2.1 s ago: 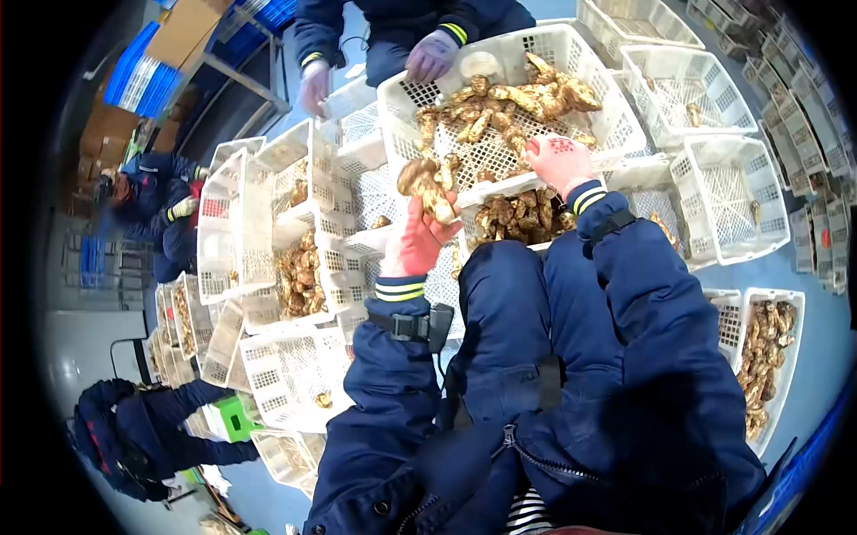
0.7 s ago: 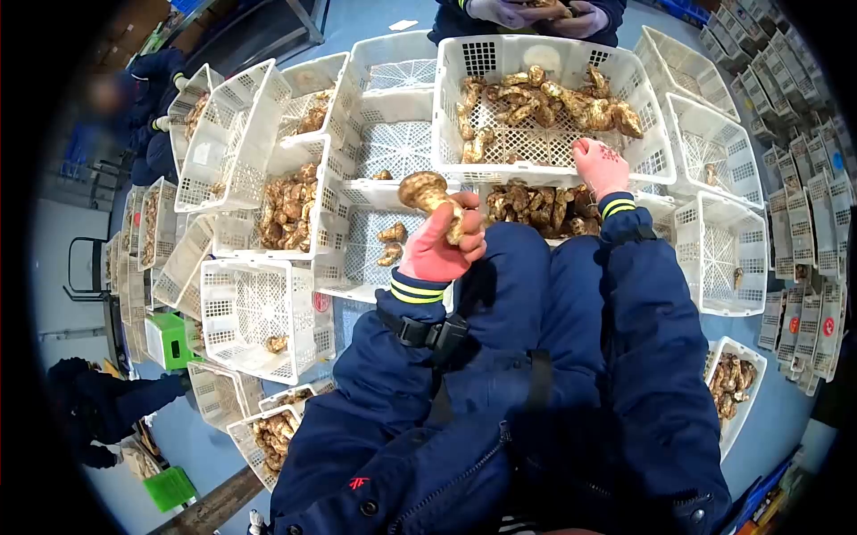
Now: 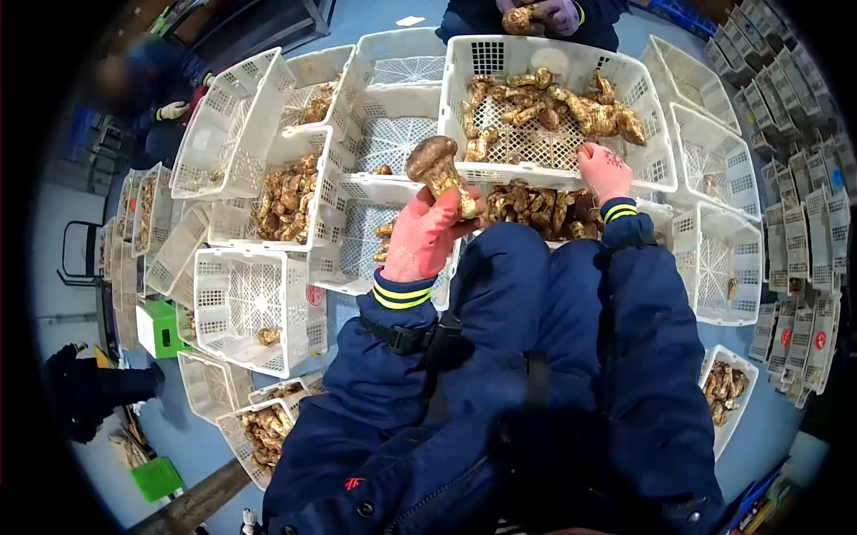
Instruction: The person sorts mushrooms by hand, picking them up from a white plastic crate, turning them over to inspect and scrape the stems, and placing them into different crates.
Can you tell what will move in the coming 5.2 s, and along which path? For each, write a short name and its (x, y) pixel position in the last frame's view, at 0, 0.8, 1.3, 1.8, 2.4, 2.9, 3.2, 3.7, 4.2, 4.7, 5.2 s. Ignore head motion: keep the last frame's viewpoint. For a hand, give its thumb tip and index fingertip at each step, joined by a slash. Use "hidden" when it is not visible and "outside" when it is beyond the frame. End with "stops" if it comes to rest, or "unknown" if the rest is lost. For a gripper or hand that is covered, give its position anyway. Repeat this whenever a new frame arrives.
thick mushroom with a broad brown cap: (442, 174) (418, 162) (435, 163) (410, 162) (400, 168) (298, 196) hidden hidden hidden hidden hidden
left hand: (446, 186)/(460, 175) (426, 182)/(400, 164) (430, 188)/(419, 160) (386, 169)/(428, 180) (378, 180)/(413, 201) (285, 193)/(307, 193) (372, 157)/(389, 161) (498, 122)/(491, 121) (489, 138)/(487, 124) (328, 143)/(326, 135) (277, 256)/(264, 262)

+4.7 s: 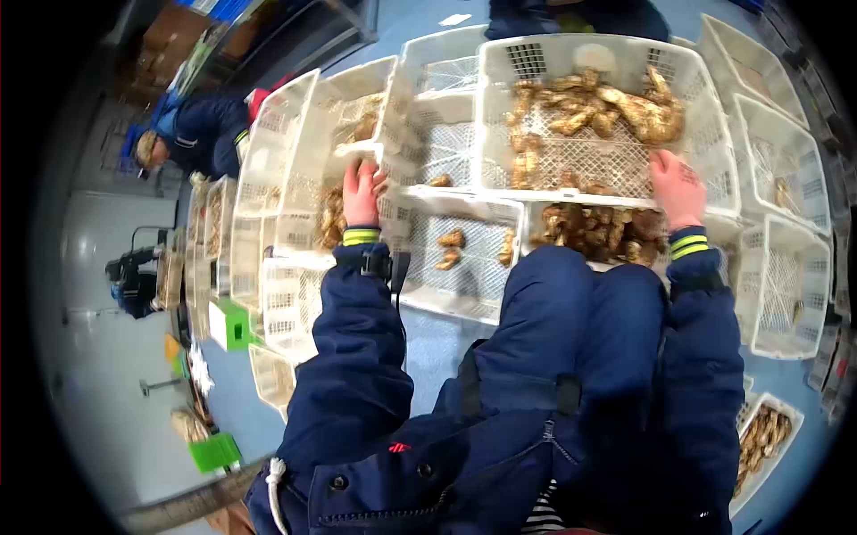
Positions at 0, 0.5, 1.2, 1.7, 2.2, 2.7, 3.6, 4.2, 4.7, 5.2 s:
slender mushroom with a small cap: hidden hidden hidden (650, 128) (565, 189) (479, 240) hidden hidden hidden hidden
large long-stemmed mushroom: (643, 115) (643, 115) (643, 115) (643, 115) (643, 115) (643, 115) (643, 115) (643, 115) (658, 123) (634, 81)
left hand: (367, 174)/(366, 164) (339, 269)/(327, 274) (589, 104)/(585, 78) (647, 130)/(652, 117) (553, 152)/(573, 158) (461, 235)/(484, 252) (384, 181)/(405, 180) (595, 115)/(592, 111) (634, 120)/(631, 93) (607, 92)/(584, 73)
right hand: (656, 155)/(660, 154) (657, 158)/(661, 158) (656, 158)/(661, 165) (658, 157)/(663, 163) (607, 167)/(587, 141) (547, 171)/(548, 152) (656, 172)/(661, 176) (689, 172)/(691, 178) (693, 168)/(697, 171) (698, 162)/(702, 149)

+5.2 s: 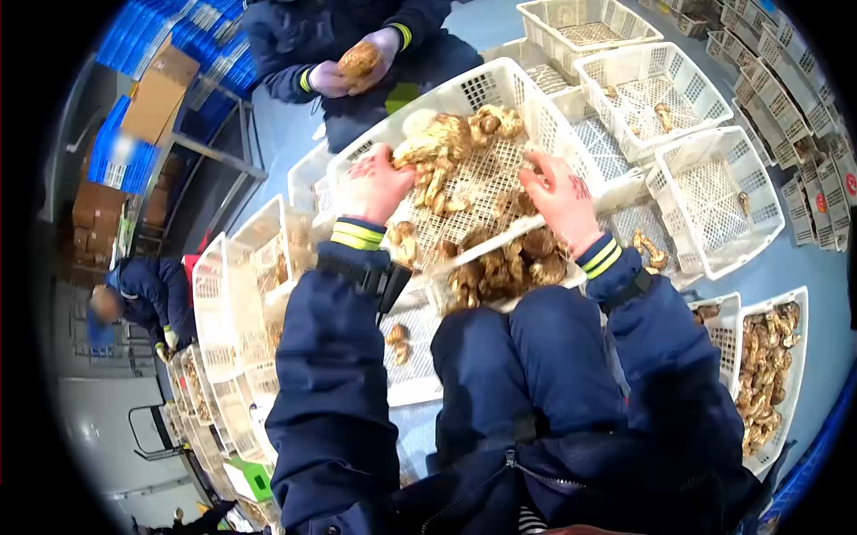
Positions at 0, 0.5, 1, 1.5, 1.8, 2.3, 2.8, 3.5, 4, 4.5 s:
large long-stemmed mushroom: (431, 142) (340, 385) (338, 400) (341, 432) (347, 423) (331, 419) (310, 414) (317, 410) (304, 444) (315, 429)
left hand: (415, 167)/(394, 159) (374, 380)/(366, 362) (333, 380)/(358, 376) (341, 395)/(387, 391) (360, 396)/(390, 390) (342, 406)/(366, 386) (329, 393)/(335, 374) (363, 394)/(359, 379) (330, 430)/(340, 390) (348, 413)/(344, 385)
right hand: (523, 175)/(528, 156) (347, 329)/(347, 306) (400, 248)/(396, 238) (326, 383)/(322, 346) (334, 367)/(342, 347) (355, 354)/(359, 350) (361, 388)/(359, 377) (370, 417)/(351, 391) (366, 450)/(337, 424) (379, 432)/(358, 422)

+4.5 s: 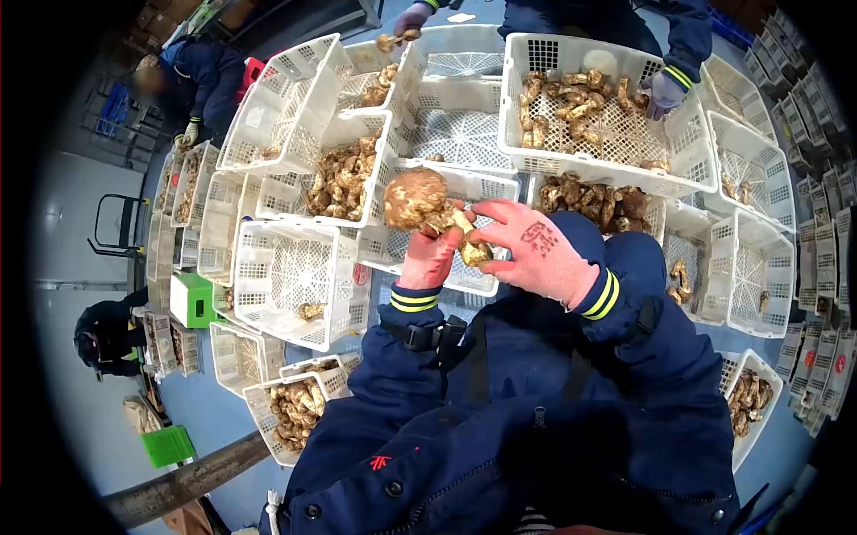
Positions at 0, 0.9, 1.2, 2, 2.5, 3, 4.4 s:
large long-stemmed mushroom: (437, 214) (439, 210) (435, 204) (455, 192) (707, 137) (741, 187) (756, 197)
left hand: (457, 227)/(457, 201) (460, 223)/(458, 201) (453, 209)/(455, 199) (477, 214)/(469, 201) (472, 172)/(496, 178) (498, 159)/(515, 169) (528, 159)/(539, 166)
right hand: (492, 259)/(481, 235) (501, 238)/(497, 225) (488, 236)/(487, 213) (480, 227)/(490, 204) (729, 167)/(723, 159) (750, 192)/(748, 195) (746, 248)/(751, 232)

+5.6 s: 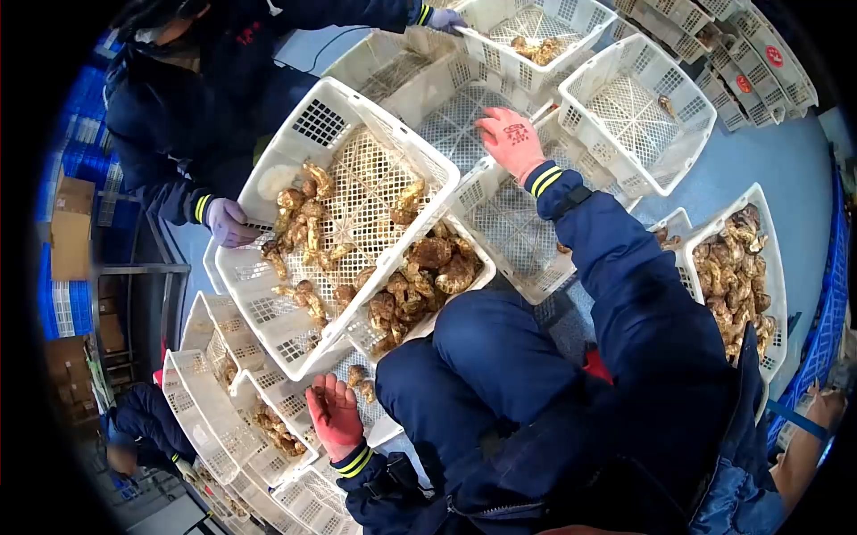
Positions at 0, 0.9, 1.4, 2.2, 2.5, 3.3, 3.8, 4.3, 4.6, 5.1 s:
small pale-stemmed mushroom: hidden hidden hidden hidden hidden (291, 285) (308, 275) (281, 356) (286, 385) (307, 433)
large white plastic crate: (337, 225) (326, 227) (330, 219) (323, 227) (331, 215) (325, 224) (325, 224) (326, 233) (318, 234) (324, 227)
left hand: (307, 391)/(317, 374) (263, 406)/(270, 386) (273, 292)/(269, 278) (267, 320)/(260, 310) (274, 293)/(272, 276) (292, 313)/(300, 302) (295, 336)/(310, 318) (271, 353)/(284, 337) (272, 391)/(280, 366) (315, 438)/(317, 423)
right hand: (486, 129)/(482, 120) (337, 291)/(345, 279) (338, 289)/(343, 283) (339, 293)/(344, 284) (335, 291)/(346, 284) (300, 324)/(296, 302) (319, 309)/(342, 302) (326, 336)/(321, 306) (322, 332)/(324, 317) (352, 266)/(358, 254)

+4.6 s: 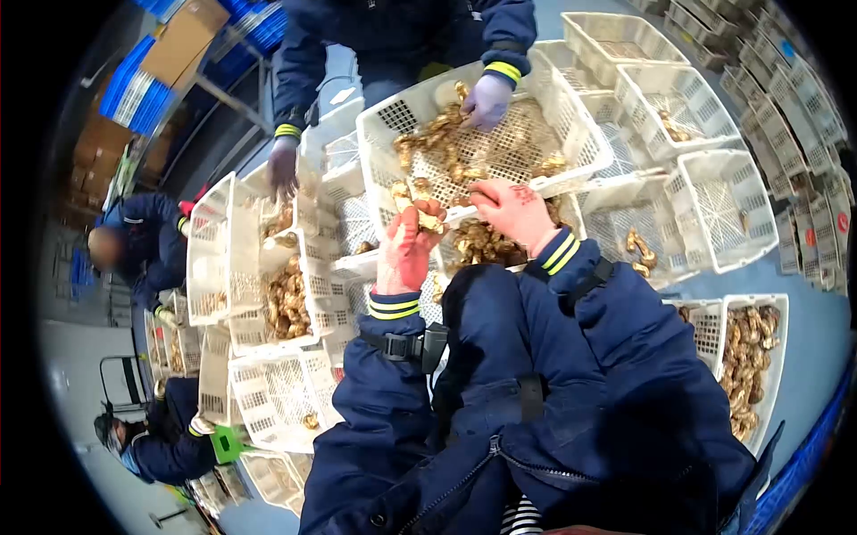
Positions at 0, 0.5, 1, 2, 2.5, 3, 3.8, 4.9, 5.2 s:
small pale-stemmed mushroom: (420, 215) (372, 287) (359, 328) (342, 342) (352, 330) (369, 315) (370, 318) (377, 306) (395, 286)
left hand: (407, 211)/(425, 199) (382, 292)/(388, 283) (368, 330)/(376, 319) (350, 342)/(354, 329) (370, 332)/(375, 320) (384, 314)/(390, 307) (386, 315)/(392, 308) (402, 297)/(404, 303) (419, 280)/(420, 284)
right hand: (476, 197)/(476, 192) (507, 176)/(511, 173) (510, 174)/(514, 170) (510, 174)/(514, 169) (511, 173)/(517, 176) (509, 173)/(519, 180) (512, 174)/(520, 180) (681, 187)/(697, 183) (693, 211)/(699, 210)

